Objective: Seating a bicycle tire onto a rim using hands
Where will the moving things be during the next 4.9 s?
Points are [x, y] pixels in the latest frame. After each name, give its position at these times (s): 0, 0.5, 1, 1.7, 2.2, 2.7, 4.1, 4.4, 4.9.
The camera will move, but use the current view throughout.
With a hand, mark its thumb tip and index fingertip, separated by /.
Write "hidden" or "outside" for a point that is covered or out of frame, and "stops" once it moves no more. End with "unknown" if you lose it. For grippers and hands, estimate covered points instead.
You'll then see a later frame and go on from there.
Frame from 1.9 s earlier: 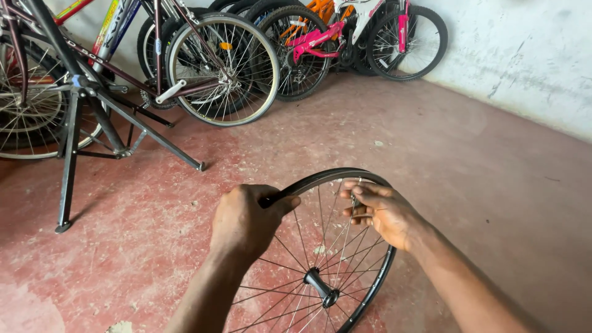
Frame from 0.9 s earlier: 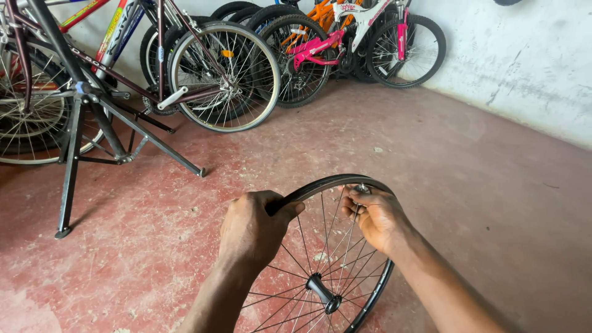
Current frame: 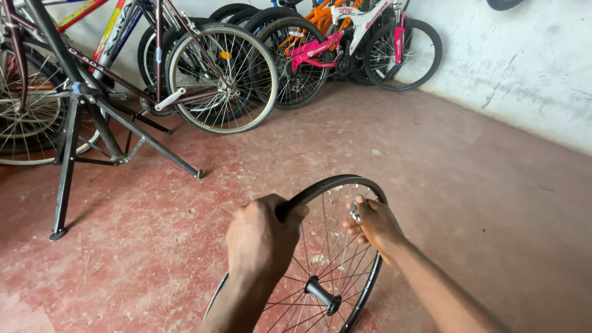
black spoked bicycle wheel without tire: [321, 293] [319, 288] [301, 300] [306, 290] [309, 289] [308, 287] [313, 286] [308, 284] [307, 286]
small round metal spoke wrench: [355, 212] [359, 210] [338, 203] [330, 194] [337, 193] [330, 194] [341, 197] stops
left hand: [301, 209]/[290, 224] [298, 207]/[288, 211] [281, 199]/[258, 225] [280, 202]/[276, 201] [286, 206]/[288, 200] [281, 205]/[283, 199] [295, 204]/[295, 196] [295, 205]/[294, 196] [290, 207]/[292, 197]
right hand: [357, 198]/[346, 207] [361, 204]/[356, 208] [332, 205]/[327, 201] [316, 199]/[314, 194] [326, 194]/[323, 194] [338, 195]/[333, 186] [352, 191]/[346, 183] [353, 196]/[347, 181] [349, 195]/[345, 192]

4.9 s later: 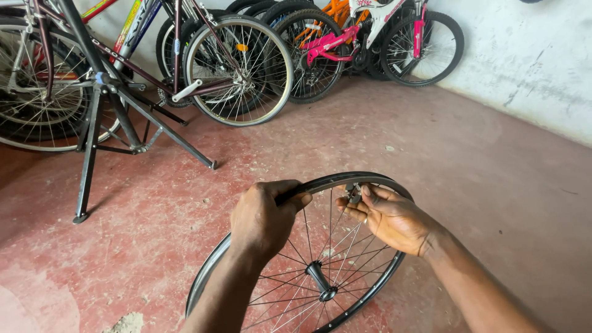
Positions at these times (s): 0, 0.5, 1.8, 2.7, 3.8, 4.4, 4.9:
black spoked bicycle wheel without tire: [320, 280] [321, 283] [317, 276] [322, 279] [316, 279] [318, 280] [337, 279]
small round metal spoke wrench: [354, 193] [354, 195] [354, 196] [364, 191] [355, 189] [357, 194] [372, 187]
left hand: [305, 201]/[306, 192] [306, 204]/[305, 195] [300, 197]/[299, 190] [304, 199]/[306, 194] [288, 201]/[284, 199] [286, 203]/[285, 201] [314, 214]/[312, 212]
right hand: [364, 191]/[359, 188] [358, 192]/[352, 186] [362, 195]/[360, 192] [373, 183]/[360, 183] [361, 186]/[359, 186] [364, 190]/[359, 194] [359, 188]/[372, 196]

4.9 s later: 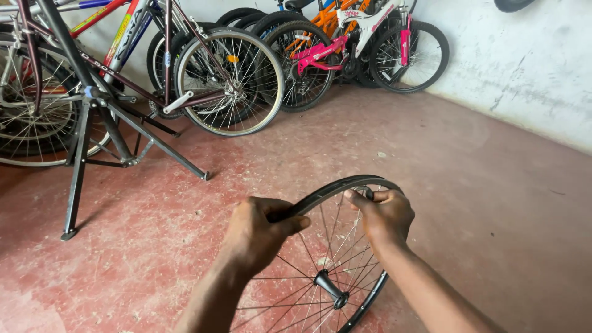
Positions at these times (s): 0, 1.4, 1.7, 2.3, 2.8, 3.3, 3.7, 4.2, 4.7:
black spoked bicycle wheel without tire: [330, 288] [321, 280] [323, 286] [322, 286] [323, 288] [331, 293] [341, 297] [326, 290] [326, 289]
small round metal spoke wrench: [364, 194] [358, 204] [359, 201] [352, 192] [352, 198] [373, 194] [388, 197] [355, 215] [361, 214]
left hand: [306, 223]/[304, 220] [278, 212]/[281, 197] [275, 211]/[283, 199] [283, 214]/[287, 209] [283, 214]/[287, 208] [309, 231]/[308, 220] [330, 243]/[327, 228] [288, 219]/[289, 209] [291, 217]/[289, 212]
right hand: [351, 195]/[363, 203] [349, 209]/[361, 201] [350, 209]/[359, 195] [352, 199]/[345, 192] [350, 205]/[343, 197] [364, 195]/[362, 194] [381, 199]/[383, 208] [353, 207]/[352, 217] [356, 208]/[357, 222]

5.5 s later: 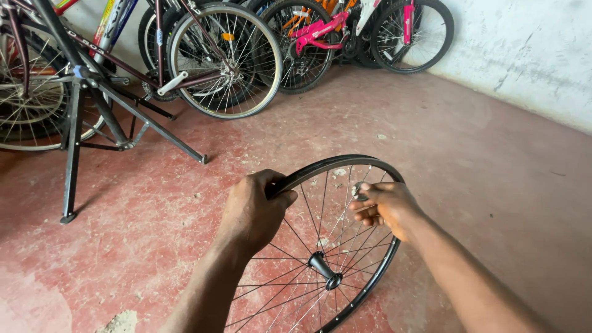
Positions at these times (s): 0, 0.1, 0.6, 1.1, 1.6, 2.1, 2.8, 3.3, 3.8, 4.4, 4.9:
small round metal spoke wrench: [360, 191] [368, 191] [378, 207] [371, 193] [362, 183] [367, 177] [366, 178] [377, 176] [369, 178] [366, 188] [359, 177]
left hand: [291, 199]/[289, 186] [294, 200]/[291, 187] [296, 199]/[293, 188] [293, 201]/[289, 193] [307, 200]/[297, 198] [311, 196]/[307, 194] [312, 205]/[306, 196] [323, 212]/[322, 200] [322, 206]/[319, 200] [288, 194]/[288, 188] [271, 196]/[268, 193]
right hand: [367, 185]/[361, 195] [376, 183]/[370, 195] [384, 200]/[382, 211] [374, 187]/[373, 194] [350, 173]/[354, 178] [355, 168]/[354, 175] [363, 175]/[353, 174] [361, 177]/[369, 186] [358, 184]/[363, 184] [371, 186]/[369, 184] [368, 177]/[362, 170]

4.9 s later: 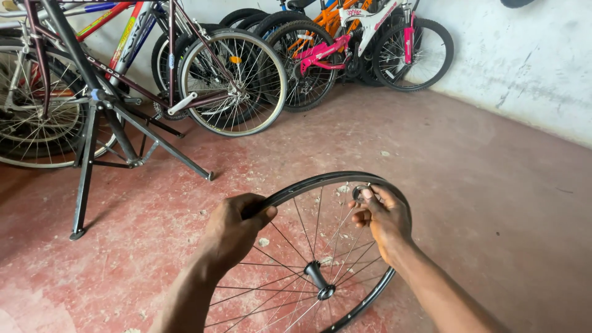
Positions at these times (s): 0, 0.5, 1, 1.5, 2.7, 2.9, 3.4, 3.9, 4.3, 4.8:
black spoked bicycle wheel without tire: [319, 279] [331, 281] [329, 280] [334, 282] [327, 289] [323, 284] [327, 283] [320, 279] [323, 282] [323, 285]
small round metal spoke wrench: [362, 194] [319, 202] [325, 195] [334, 195] [320, 214] [320, 212] [321, 208] [321, 203] [329, 198] [332, 196]
left hand: [275, 213]/[272, 210] [293, 212]/[302, 195] [300, 212]/[307, 195] [310, 214]/[311, 189] [294, 231]/[309, 195] [293, 221]/[314, 191] [304, 223]/[316, 189] [283, 218]/[295, 185] [288, 222]/[302, 186] [288, 223]/[299, 187]
right hand: [371, 194]/[365, 187] [324, 200]/[319, 192] [322, 202]/[314, 199] [322, 198]/[323, 213] [325, 217]/[317, 207] [316, 208]/[318, 200] [316, 201]/[329, 213] [319, 199]/[324, 195] [331, 193]/[333, 188] [338, 189]/[326, 189]

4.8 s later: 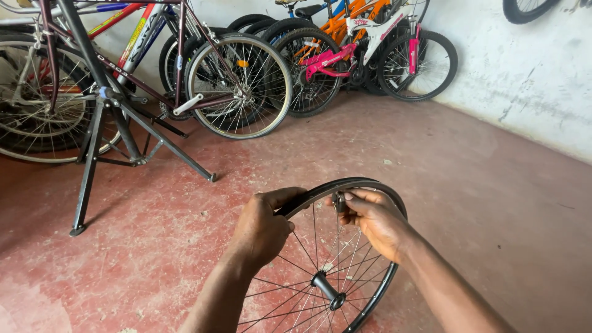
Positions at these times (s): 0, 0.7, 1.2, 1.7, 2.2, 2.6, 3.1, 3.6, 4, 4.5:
small round metal spoke wrench: [339, 202] [336, 205] [337, 200] [358, 197] [338, 201] [339, 202] [340, 212] [341, 209] [342, 208] [346, 211]
left hand: [294, 226]/[306, 191] [287, 229]/[302, 192] [300, 232]/[319, 196] [323, 236]/[341, 196] [310, 225]/[324, 189] [302, 229]/[314, 195] [297, 229]/[309, 194] [299, 231]/[313, 196] [302, 232]/[317, 197] [304, 233]/[319, 199]
right hand: [344, 195]/[333, 194] [340, 203]/[331, 195] [336, 200]/[340, 207] [347, 194]/[361, 205] [334, 205]/[337, 209] [339, 199]/[346, 193] [347, 206]/[340, 200] [345, 203]/[341, 194] [342, 206]/[338, 210] [349, 206]/[345, 206]

